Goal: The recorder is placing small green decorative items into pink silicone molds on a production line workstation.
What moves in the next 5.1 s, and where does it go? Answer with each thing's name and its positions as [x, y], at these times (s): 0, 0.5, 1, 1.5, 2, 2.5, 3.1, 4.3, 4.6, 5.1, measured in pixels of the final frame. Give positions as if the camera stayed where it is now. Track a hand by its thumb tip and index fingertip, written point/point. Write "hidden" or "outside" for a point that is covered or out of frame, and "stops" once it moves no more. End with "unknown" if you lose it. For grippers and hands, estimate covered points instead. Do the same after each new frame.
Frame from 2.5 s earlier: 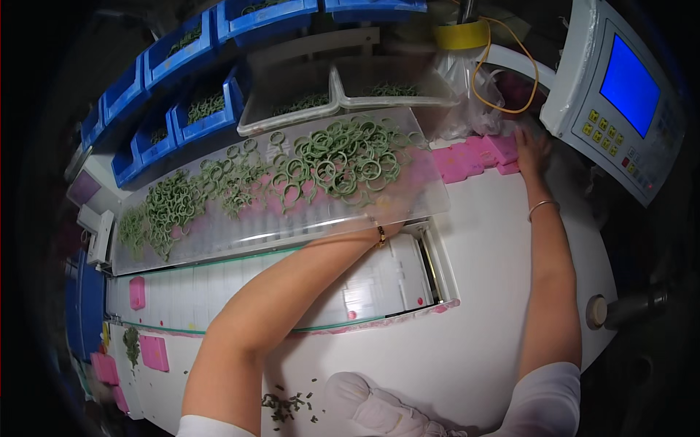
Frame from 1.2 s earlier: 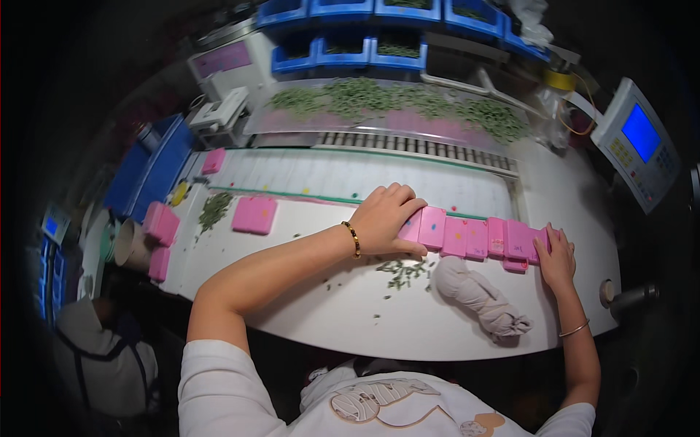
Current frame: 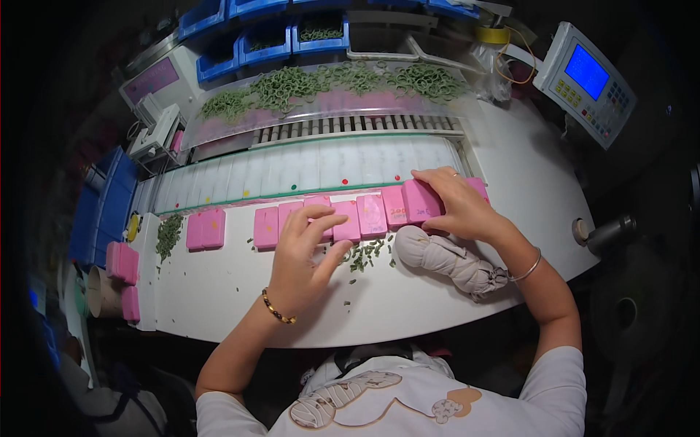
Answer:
pink silicone mold: [421, 200] [365, 291] [363, 267] [344, 260] [349, 284] [339, 265] [352, 284] [341, 269] [342, 276] [334, 275]
thin green wax ring: hidden hidden [366, 274] [345, 246] [346, 266] [373, 257] [361, 242] [364, 241] [386, 128] [385, 74]
left hand: [343, 245]/[341, 219] [368, 313]/[373, 256] [377, 305]/[371, 240] [319, 226]/[345, 213] [334, 234]/[352, 247] [313, 217]/[334, 227] [360, 251]/[353, 245] [360, 251]/[349, 229] [358, 250]/[350, 229] [347, 241]/[347, 235]
right hand: [427, 225]/[415, 173] [376, 325]/[371, 260] [378, 281]/[381, 248] [356, 307]/[356, 293] [362, 267]/[356, 246] [386, 254]/[392, 247] [384, 243]/[382, 237] [378, 233]/[381, 234] [391, 121]/[399, 122] [385, 76]/[389, 76]

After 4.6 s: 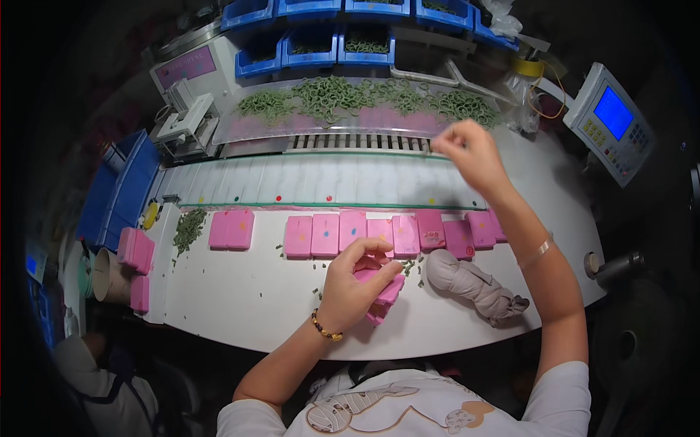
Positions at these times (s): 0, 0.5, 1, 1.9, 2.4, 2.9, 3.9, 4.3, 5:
pink silicone mold: [382, 293] [373, 291] [379, 269] [374, 286] [404, 283] [398, 257] [271, 167] stops
pink silicone mold with blue cavity: [499, 225] [499, 225] [499, 225] [499, 225] [499, 225] [499, 225] [511, 219] [440, 267] [409, 270]
knotted white cloth powder bag: [472, 285] [472, 285] [455, 277] [443, 293] [505, 285] stops
thin green wax ring: [430, 152] [431, 98] hidden hidden hidden hidden hidden hidden hidden
left hand: [394, 268]/[388, 247] [383, 258]/[384, 252] [356, 224]/[388, 232] [341, 242]/[372, 230] [401, 271]/[397, 264] [406, 278]/[382, 255] [363, 214]/[353, 186] [433, 270]/[445, 250] [426, 306]/[418, 239]
right hand: [436, 146]/[442, 148] [431, 100]/[434, 100] [468, 296]/[452, 258] [445, 311]/[422, 292] [415, 287]/[415, 260] [404, 269]/[416, 228] [511, 240]/[508, 199] [446, 292]/[451, 233] [420, 278]/[418, 246]

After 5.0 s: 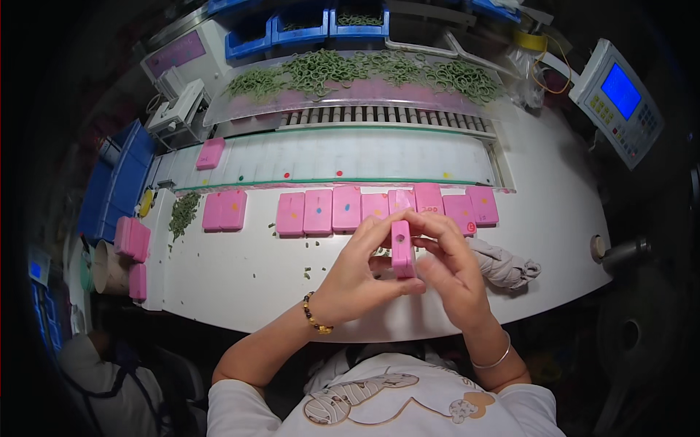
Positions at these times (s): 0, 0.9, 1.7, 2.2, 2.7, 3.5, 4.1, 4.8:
pink silicone mold with blue cavity: [402, 249] [396, 271] [392, 286] [380, 281] [363, 277] [375, 289] [288, 79] [370, 256]
thin green wax ring: hidden [397, 279] [383, 276] [374, 273] [411, 245] [389, 258] [307, 50] hidden
left hand: [422, 288]/[413, 215] [398, 305]/[410, 225] [377, 245]/[398, 246] [362, 231]/[382, 235] [335, 213]/[374, 237] [384, 264]/[388, 257] [301, 57]/[291, 59] [364, 193]/[391, 204]
right hand: [415, 258]/[412, 222] [403, 296]/[405, 240] [398, 280]/[385, 241] [390, 274]/[388, 254] [424, 258]/[429, 250] [403, 273]/[402, 263] [385, 274]/[381, 260] [378, 287]/[360, 261]

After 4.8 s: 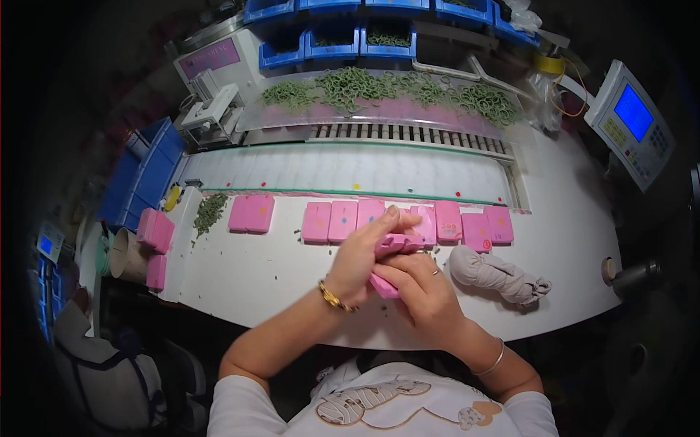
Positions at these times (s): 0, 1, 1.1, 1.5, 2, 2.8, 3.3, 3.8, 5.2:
pink silicone mold with blue cavity: [390, 262] [412, 281] [411, 283] [406, 279] [372, 260] [406, 261] [418, 272] [418, 276] [279, 152]
knotted white cloth powder bag: [497, 274] [482, 264] [489, 260] [422, 287] [475, 285] [488, 288] stops
left hand: [387, 206]/[411, 218] [386, 235]/[421, 258] [383, 238]/[417, 259] [360, 235]/[401, 247] [327, 214]/[376, 234] [379, 238]/[421, 249] [402, 262]/[409, 258] [414, 293]/[419, 275] [294, 161]/[282, 154]
right hand: [394, 293]/[381, 267] [479, 286]/[462, 258] [484, 284]/[482, 248] [423, 313]/[393, 282] [482, 298]/[463, 267] [432, 271]/[420, 244] [441, 321]/[432, 310] [442, 292]/[447, 285] [455, 244]/[451, 195]

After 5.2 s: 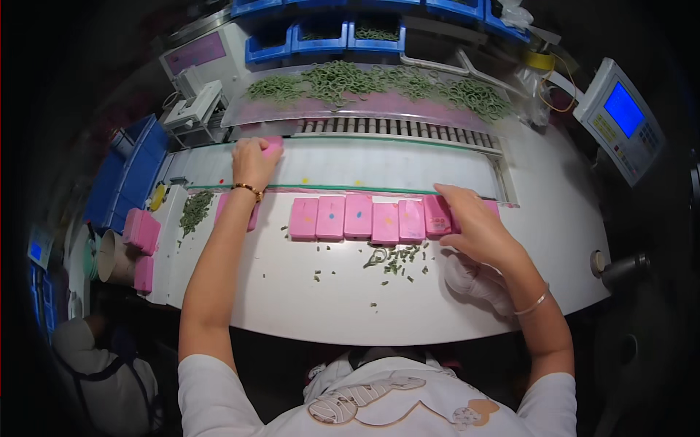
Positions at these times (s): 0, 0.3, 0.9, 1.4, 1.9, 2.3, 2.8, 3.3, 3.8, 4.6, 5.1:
pink silicone mold with red writing: [437, 215] [445, 211] [441, 273] [463, 279] [477, 249] [445, 258] [415, 278] [387, 271] [389, 299] [381, 309] [385, 307]
small pink mold plug: hidden hidden hidden [446, 291] [362, 219] [325, 218] stops
wide green wax ring: hidden hidden hidden hidden hidden hidden hidden [390, 248] [404, 275] [394, 290] [453, 261]
left hand: [283, 156]/[271, 149] [365, 193]/[356, 166] [413, 283]/[416, 266] [441, 299]/[438, 312] [359, 219]/[351, 229] [333, 215]/[321, 198] [413, 307]/[421, 237] [369, 216]/[406, 218] [386, 244]/[413, 274] [373, 253]/[402, 278] [373, 249]/[416, 267]
right hand: [447, 239]/[442, 190] [449, 233]/[441, 183] [416, 295]/[418, 246] [448, 287]/[443, 250] [508, 233]/[471, 214] [425, 279]/[442, 233] [415, 309]/[413, 253] [392, 309]/[403, 284] [401, 279]/[410, 261] [396, 286]/[397, 271] [445, 257]/[440, 253]

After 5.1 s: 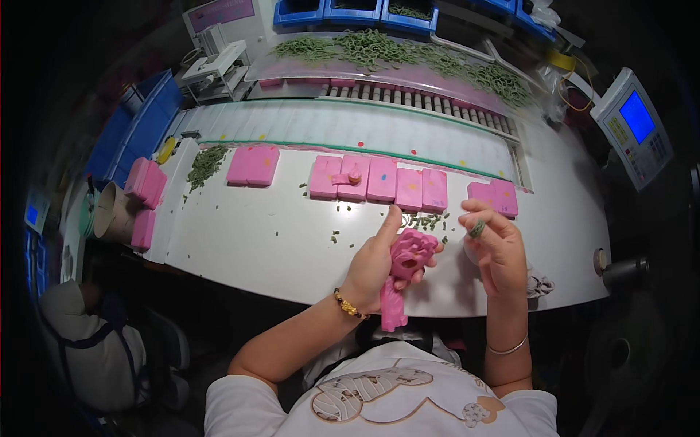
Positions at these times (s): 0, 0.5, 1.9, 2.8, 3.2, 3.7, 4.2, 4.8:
pink silicone mold with red writing: [404, 273] [426, 295] [416, 286] [416, 270] [429, 283] [420, 256] [403, 226] [404, 231]
wide green wax ring: [477, 229] [450, 251] [454, 235] [448, 239] [440, 237] [436, 214] [475, 56] hidden
left hand: [398, 210]/[438, 233] [438, 266]/[442, 265] [435, 242]/[435, 256] [421, 236]/[421, 235] [435, 248]/[436, 228] [423, 217]/[425, 206] [390, 167]/[419, 200] [393, 173]/[423, 206]
right hand: [469, 224]/[465, 220] [444, 247]/[436, 245] [451, 243]/[443, 236] [446, 246]/[454, 231] [441, 243]/[446, 230] [452, 220]/[456, 213] [477, 58]/[479, 60] [475, 49]/[477, 52]

